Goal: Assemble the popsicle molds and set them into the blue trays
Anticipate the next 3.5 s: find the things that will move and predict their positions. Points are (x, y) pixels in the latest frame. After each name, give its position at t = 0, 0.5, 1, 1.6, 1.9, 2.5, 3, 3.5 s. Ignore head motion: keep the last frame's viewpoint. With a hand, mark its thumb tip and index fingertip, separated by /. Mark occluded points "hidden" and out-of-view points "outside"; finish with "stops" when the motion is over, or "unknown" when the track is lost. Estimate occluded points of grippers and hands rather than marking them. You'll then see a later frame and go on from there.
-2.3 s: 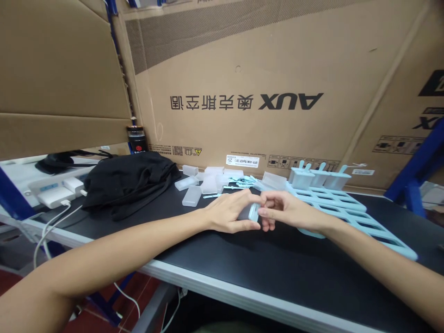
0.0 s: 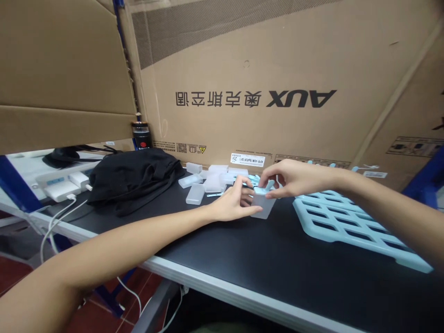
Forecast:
translucent popsicle mold: (262, 205) (343, 182) (335, 184) stops
blue slotted mold lid: (264, 191) (348, 169) (339, 173) (333, 174) stops
blue popsicle stick: (269, 185) (356, 165) (345, 168) (340, 170) stops
left hand: (263, 210)/(251, 190) (257, 213)/(258, 209) (256, 214)/(260, 212) (256, 215)/(258, 213) (256, 215)/(258, 215) (255, 214)/(257, 213) (230, 201)/(224, 190) (214, 200)/(212, 191)
right hand: (270, 196)/(264, 189) (350, 175)/(346, 169) (341, 177)/(339, 172) (324, 173)/(333, 177) (322, 174)/(333, 177) (323, 170)/(333, 174) (275, 189)/(276, 185) (273, 191)/(275, 184)

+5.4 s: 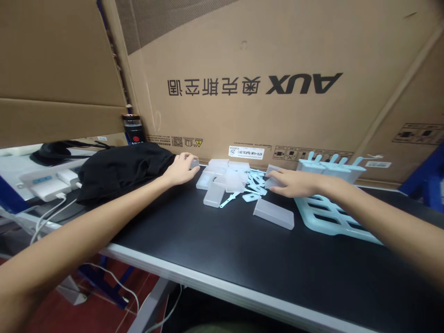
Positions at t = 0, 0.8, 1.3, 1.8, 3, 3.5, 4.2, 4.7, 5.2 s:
translucent popsicle mold: hidden hidden hidden (205, 171) (242, 206) (239, 225) (264, 234) (284, 241) (259, 191)
blue slotted mold lid: (251, 197) (251, 197) (251, 197) (251, 197) hidden (248, 197) (244, 194) (252, 192) (284, 177)
translucent popsicle mold: (194, 163) (198, 165) (192, 164) (192, 167) (203, 175) (229, 202) (227, 202) (214, 199) (214, 199)
translucent popsicle mold: (275, 183) (284, 191) stops
left hand: (199, 168)/(197, 160) (199, 168)/(198, 160) (195, 170)/(189, 161) (195, 172)/(190, 165) (208, 191)/(212, 177) (239, 217)/(242, 198) (222, 207)/(237, 194) (283, 248)/(301, 233) (275, 204)/(268, 166)
right hand: (269, 190)/(266, 181) (262, 184)/(262, 186) (214, 178)/(199, 178) (214, 178)/(202, 172) (252, 190)/(251, 185) (257, 197)/(257, 202) (258, 196)/(257, 197) (262, 198)/(251, 193) (286, 179)/(286, 181)

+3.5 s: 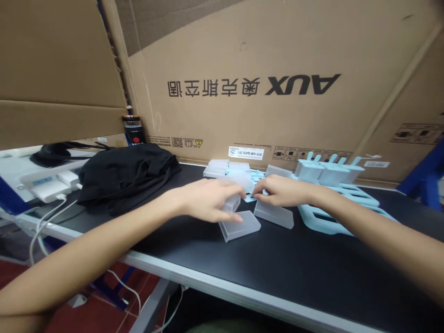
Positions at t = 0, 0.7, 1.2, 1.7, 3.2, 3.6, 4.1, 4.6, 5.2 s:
translucent popsicle mold: (241, 226) (265, 234) (286, 241) (261, 191) (264, 204) (257, 194) (259, 196) (259, 191) (261, 192)
blue slotted mold lid: (250, 198) (245, 195) (253, 193) (284, 177) (278, 203) (265, 188) (266, 191) (265, 185) (266, 184)
translucent popsicle mold: (231, 203) (228, 202) (216, 200) (216, 200) hidden hidden hidden hidden hidden
left hand: (241, 217)/(243, 199) (223, 208)/(239, 194) (284, 249)/(302, 233) (277, 204)/(269, 166) (268, 220)/(281, 193) (264, 199)/(263, 184) (262, 201)/(262, 186) (265, 195)/(259, 177) (266, 196)/(256, 178)
right hand: (259, 197)/(258, 203) (259, 196)/(258, 197) (263, 198)/(252, 193) (287, 180)/(287, 182) (267, 188)/(267, 190) (274, 173)/(277, 178) (291, 163)/(301, 167) (276, 176)/(271, 177) (275, 185)/(266, 169)

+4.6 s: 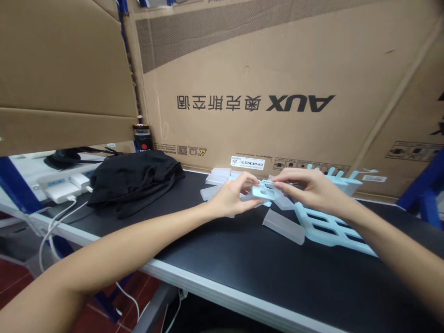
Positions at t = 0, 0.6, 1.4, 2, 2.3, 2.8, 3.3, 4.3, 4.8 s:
translucent popsicle mold: (258, 199) (260, 199) (278, 200) (334, 181) (366, 194) (361, 190) stops
blue slotted mold lid: (264, 193) (264, 193) (280, 186) (339, 168) (370, 182) (364, 180) (362, 180) (364, 184) (364, 184)
blue popsicle stick: (269, 184) (277, 190) (285, 178) (342, 160) (375, 175) (366, 172) (366, 174) stops
translucent popsicle mold: (284, 227) (284, 227) (284, 227) (284, 227) (284, 227) (284, 227) (284, 227) (278, 220) (273, 214)
left hand: (264, 204)/(259, 186) (265, 204)/(256, 187) (268, 202)/(254, 184) (268, 214)/(269, 204) (267, 229)/(270, 225) (264, 228)/(268, 223) (262, 228)/(268, 223) (266, 234)/(268, 221) (266, 222)/(269, 199)
right hand: (275, 186)/(270, 187) (273, 194)/(265, 179) (292, 197)/(285, 182) (337, 179)/(337, 171) (374, 192)/(369, 186) (360, 190)/(359, 181) (343, 192)/(358, 180) unknown

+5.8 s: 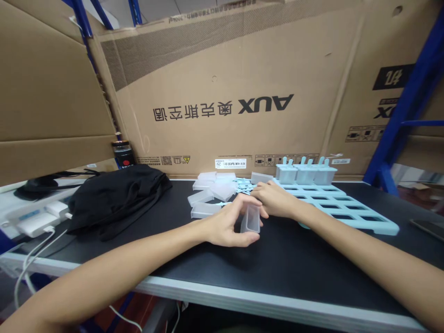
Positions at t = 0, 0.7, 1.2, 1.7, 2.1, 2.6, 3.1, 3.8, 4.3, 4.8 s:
translucent popsicle mold: (250, 219) (237, 203) (234, 209) (238, 219) (239, 219) (239, 223) (234, 226) (235, 214) (248, 214) (251, 211)
blue slotted mold lid: hidden (250, 194) (240, 209) (245, 218) (246, 218) (246, 221) (240, 228) (240, 214) (251, 204) (251, 200)
blue popsicle stick: hidden hidden hidden hidden hidden hidden hidden (249, 196) (273, 170) (261, 179)
left hand: (257, 240)/(262, 210) (253, 218)/(246, 183) (250, 220)/(248, 200) (250, 233)/(249, 216) (257, 242)/(252, 220) (254, 246)/(252, 228) (241, 232)/(251, 225) (242, 212)/(249, 213) (252, 213)/(247, 199) (250, 211)/(241, 197)
right hand: (254, 204)/(257, 206) (252, 195)/(255, 193) (241, 208)/(249, 226) (253, 201)/(248, 199) (251, 201)/(251, 198) (252, 199)/(248, 194) (251, 199)/(251, 199) (258, 201)/(254, 197) (266, 179)/(267, 174) (257, 185)/(257, 181)

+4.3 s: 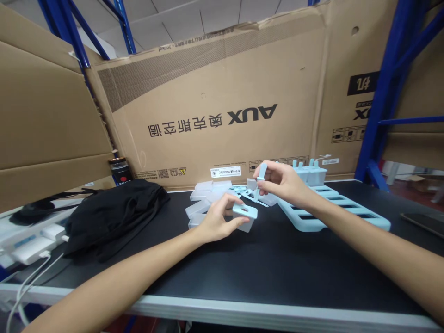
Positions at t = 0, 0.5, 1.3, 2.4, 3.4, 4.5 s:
translucent popsicle mold: (243, 221) (245, 218) (264, 193) (285, 184) stops
blue slotted mold lid: (245, 211) (245, 207) (265, 178) (285, 173) stops
blue popsicle stick: (261, 177) (251, 187) (268, 172) (284, 168) (280, 169) (280, 169)
translucent popsicle mold: (267, 198) (267, 198) (267, 198) (267, 198) (259, 196) (258, 193)
left hand: (246, 220)/(241, 206) (245, 218)/(235, 205) (243, 216)/(238, 203) (247, 239)/(247, 239) (243, 224)/(238, 219) (244, 225)/(243, 218)
right hand: (255, 186)/(256, 181) (248, 193)/(248, 188) (266, 184)/(267, 179) (285, 172)/(289, 176) (261, 196)/(263, 191) (264, 189)/(257, 177)

